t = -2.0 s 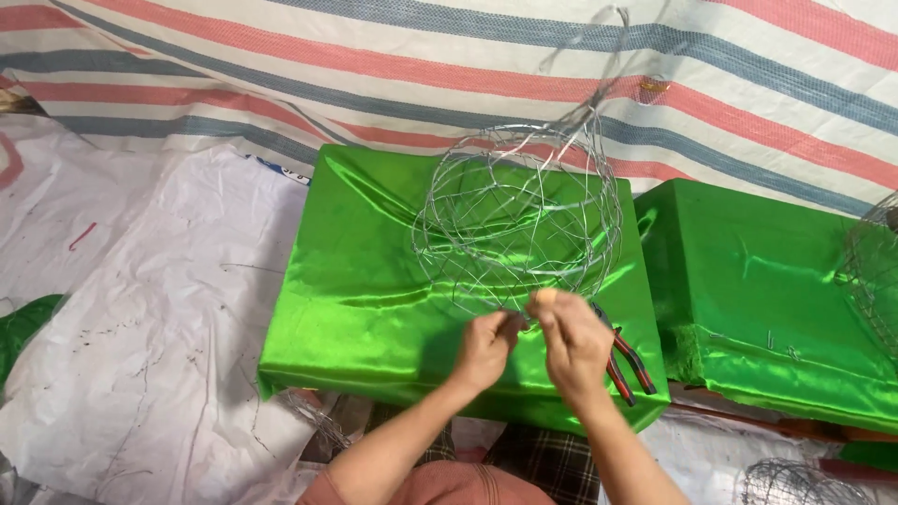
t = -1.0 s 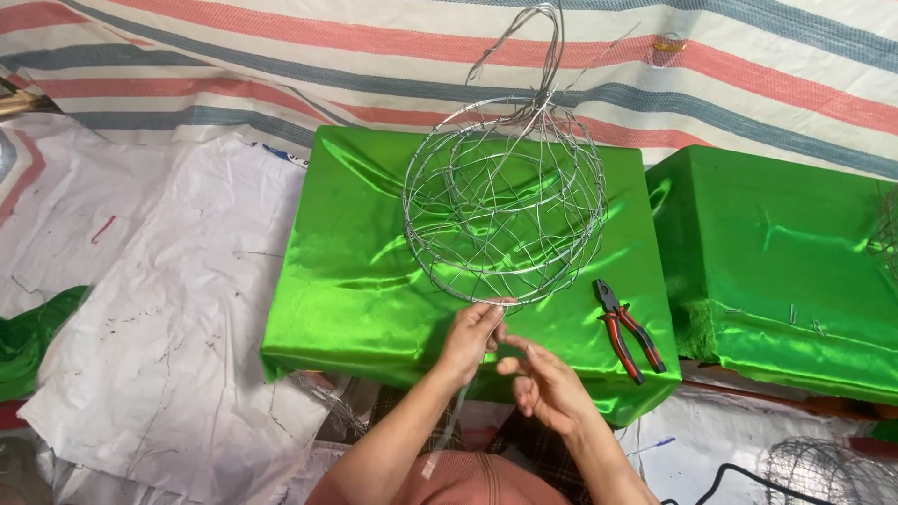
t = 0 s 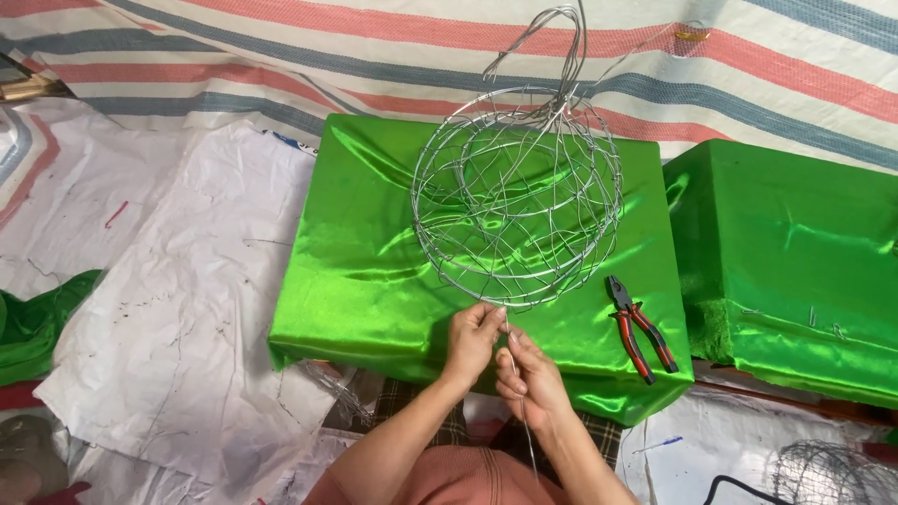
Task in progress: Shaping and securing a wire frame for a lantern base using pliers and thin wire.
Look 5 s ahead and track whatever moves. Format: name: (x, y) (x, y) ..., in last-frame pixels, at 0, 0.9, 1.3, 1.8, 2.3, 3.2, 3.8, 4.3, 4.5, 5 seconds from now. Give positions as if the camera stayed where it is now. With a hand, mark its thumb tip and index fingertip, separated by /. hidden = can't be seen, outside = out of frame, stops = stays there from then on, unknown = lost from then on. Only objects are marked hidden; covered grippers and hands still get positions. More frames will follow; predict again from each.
thin wire strand: (521, 393) (532, 395) (521, 399) (534, 395) (523, 395) (519, 381) (527, 339) stops
left hand: (502, 312)/(506, 327) (473, 348)/(478, 333) (482, 363)/(489, 372) (506, 357)/(515, 368) (495, 345)/(502, 339) (507, 359)/(511, 372) (509, 296)/(529, 299) (521, 299)/(524, 297) stops
right hand: (515, 336)/(504, 327) (515, 331)/(498, 303) (501, 330)/(486, 304) (510, 330)/(496, 310) (524, 335)/(509, 320) (520, 327)/(508, 308) (527, 340)/(524, 329) (508, 359)/(515, 346) (509, 354)/(515, 344) (517, 369)/(523, 345)

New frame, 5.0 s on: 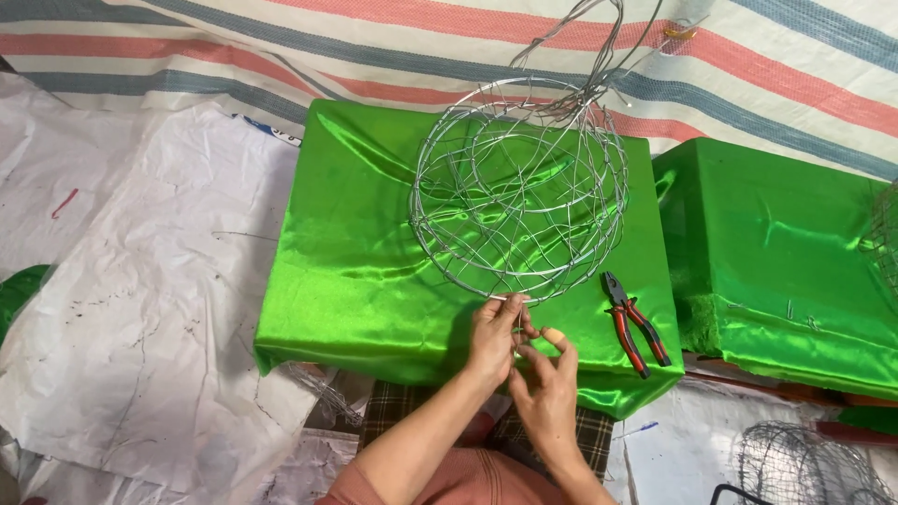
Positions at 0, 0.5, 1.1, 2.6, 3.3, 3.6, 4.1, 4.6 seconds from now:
thin wire strand: (525, 339) (532, 339) (527, 361) (474, 398) (467, 409) (466, 410) (470, 405) (472, 396)
left hand: (519, 300)/(525, 300) (521, 300)/(531, 298) (515, 307)/(525, 294) (514, 321)/(522, 319) (511, 321)/(516, 304) (508, 319)/(520, 318) (508, 303)/(505, 344) (508, 316)/(511, 354)
right hand: (513, 373)/(519, 349) (539, 377)/(527, 358) (546, 386)/(538, 354) (617, 305)/(625, 294) (528, 333)/(532, 303) (506, 320)/(517, 282) (508, 316)/(503, 302) (534, 314)/(529, 306)

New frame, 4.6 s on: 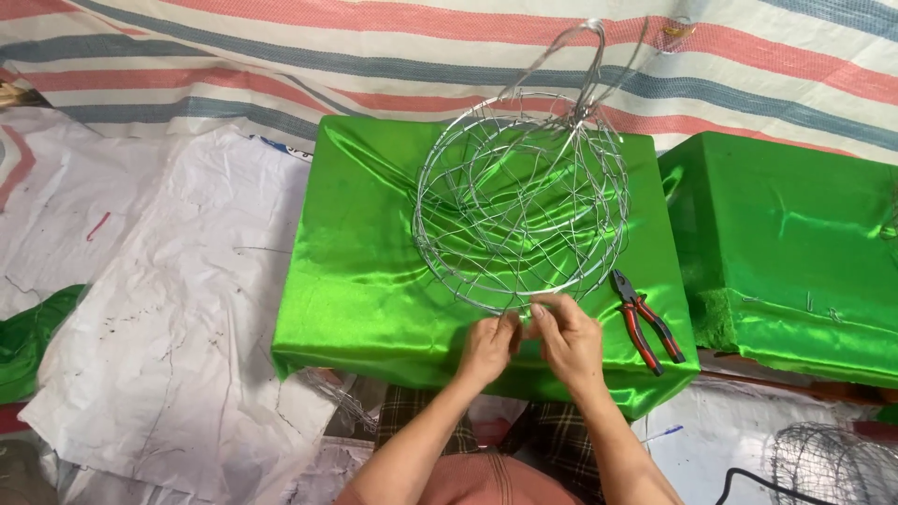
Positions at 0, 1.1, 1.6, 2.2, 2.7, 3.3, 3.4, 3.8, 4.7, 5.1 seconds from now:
silver wire lantern frame: (522, 199) (518, 202) (517, 198) (519, 196) (513, 187) (510, 189) (512, 189) (523, 197) (532, 175) (544, 165)
thin wire strand: (480, 393) (528, 374) (520, 384) (516, 395) (557, 423) (510, 379) (499, 392) (538, 398) (550, 222) (586, 176)
left hand: (513, 312)/(517, 350) (532, 319)/(543, 333) (540, 339)/(536, 320) (524, 329)/(529, 306) (508, 300)/(521, 291) (504, 310)/(507, 290) (492, 311)/(502, 287) (505, 324)/(515, 304) (504, 303)/(515, 280) (501, 299)/(509, 256)
right hand: (536, 308)/(531, 301) (510, 390)/(512, 374) (502, 393)/(511, 373) (517, 401)/(525, 380) (522, 391)/(531, 369) (482, 389)/(487, 373) (486, 393)/(490, 381) (509, 375)/(503, 375) (556, 197)/(535, 235) (589, 161)/(559, 203)

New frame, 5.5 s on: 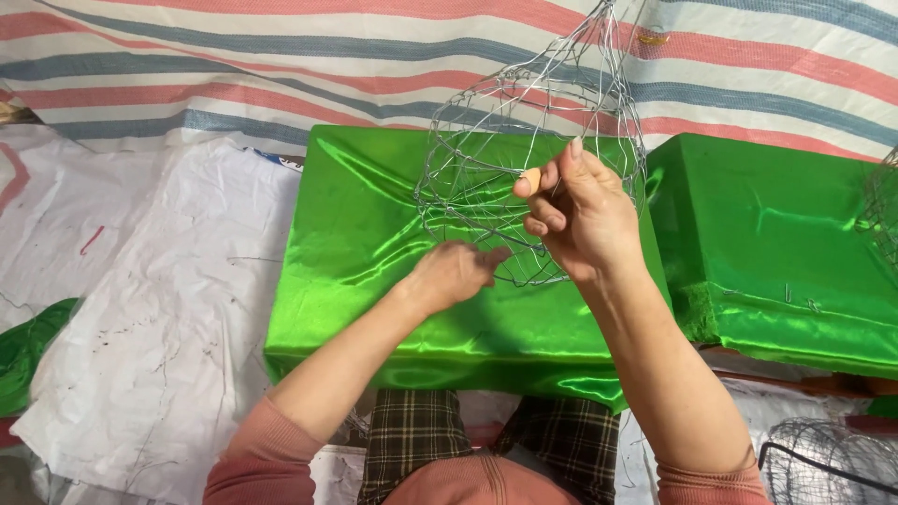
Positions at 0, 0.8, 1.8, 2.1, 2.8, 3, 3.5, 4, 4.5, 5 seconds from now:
silver wire lantern frame: (532, 166) (525, 199) (521, 200) (523, 200) (532, 192) (523, 181) (526, 191) (518, 194) (524, 199) (511, 206)
thin wire strand: (578, 147) (612, 239) (549, 300) (562, 276) (600, 233) (677, 174) (679, 234) (636, 302) (654, 266) (624, 265)
left hand: (500, 270)/(500, 250) (510, 297)/(515, 325) (512, 299)/(519, 295) (508, 298)/(523, 297) (541, 307)/(559, 306) (529, 279)/(550, 279) (517, 289)/(536, 283) (515, 298)/(531, 284) (509, 311)/(527, 319) (517, 331)/(524, 326)
right hand: (582, 139)/(552, 180) (584, 262)/(553, 293) (531, 340)/(499, 345) (550, 294)/(528, 322) (592, 232)/(565, 274) (556, 263)/(553, 246) (552, 281)/(557, 277) (539, 305)/(546, 310) (542, 291)/(549, 289) (545, 291)/(534, 288)

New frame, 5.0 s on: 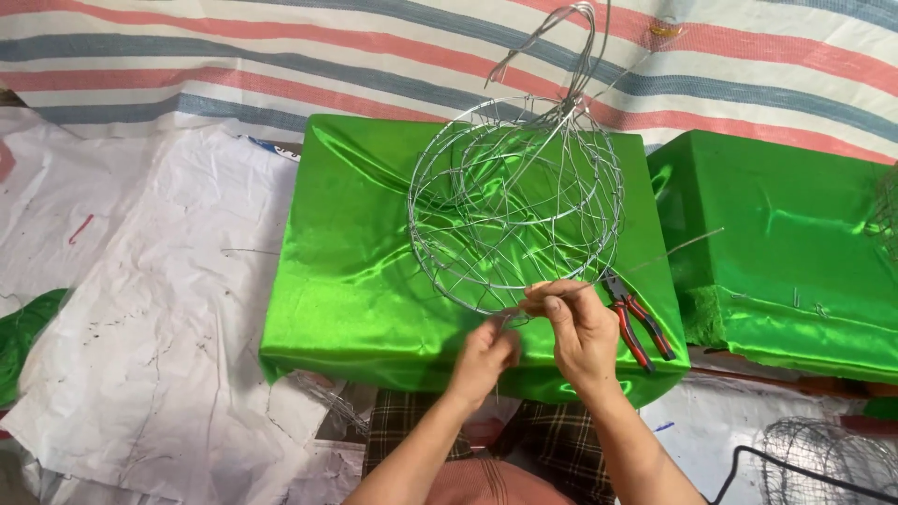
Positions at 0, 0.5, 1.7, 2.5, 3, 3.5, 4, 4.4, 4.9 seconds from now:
red and black pliers: (631, 314) (631, 314) (657, 346) (519, 381) (513, 377) (507, 378) (498, 376) (500, 381) (509, 388)
thin wire strand: (631, 269) (552, 245) hidden (637, 250) (637, 250) (637, 250) (637, 250) hidden hidden
left hand: (517, 331)/(524, 326) (523, 313)/(514, 336) (505, 329)/(516, 328) (510, 340)/(514, 319) (504, 338)/(506, 314) stops
right hand: (551, 294)/(539, 291) (533, 261)/(522, 259) (679, 336)/(656, 331) (544, 430)/(497, 375) (537, 418)/(502, 377) (514, 404)/(512, 395) (517, 424)/(492, 376) (512, 412)/(507, 393) (523, 434)/(484, 389)

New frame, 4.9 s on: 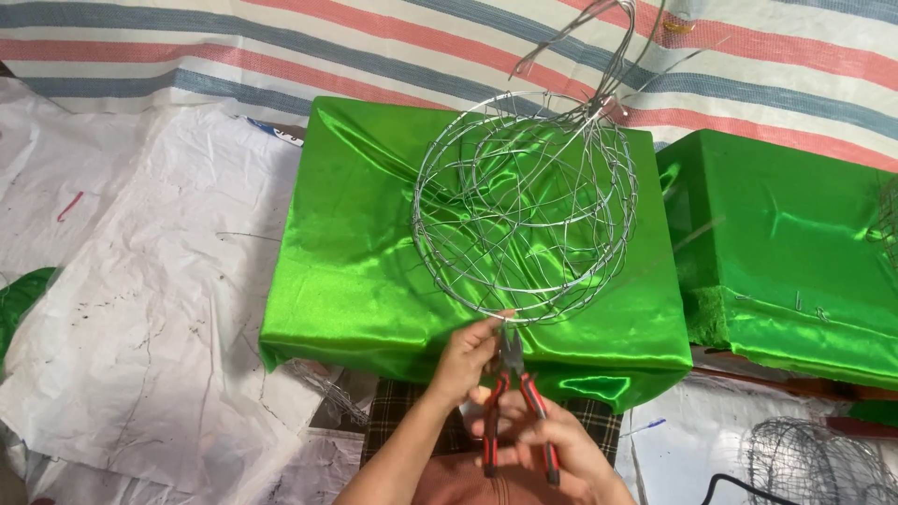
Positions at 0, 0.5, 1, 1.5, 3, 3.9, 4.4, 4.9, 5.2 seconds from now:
red and black pliers: (515, 393) (561, 352) (554, 333) (562, 329) (629, 309) (617, 303) stops
thin wire strand: hidden hidden hidden hidden hidden hidden (614, 293) (636, 291) (629, 238)
left hand: (503, 338)/(513, 310) (490, 332)/(504, 311) (490, 333)/(503, 325) (492, 339)/(503, 333) (512, 321)/(528, 310) (514, 322)/(529, 312) (518, 325)/(532, 312) (523, 328)/(539, 316) (535, 324)/(548, 333)
right hand: (526, 438)/(486, 392) (570, 375)/(572, 346) (572, 355)/(561, 316) (580, 348)/(567, 323) (612, 330)/(629, 323) (523, 325)/(527, 303) (527, 311)/(532, 311) (536, 305)/(535, 308) (555, 286)/(547, 286)

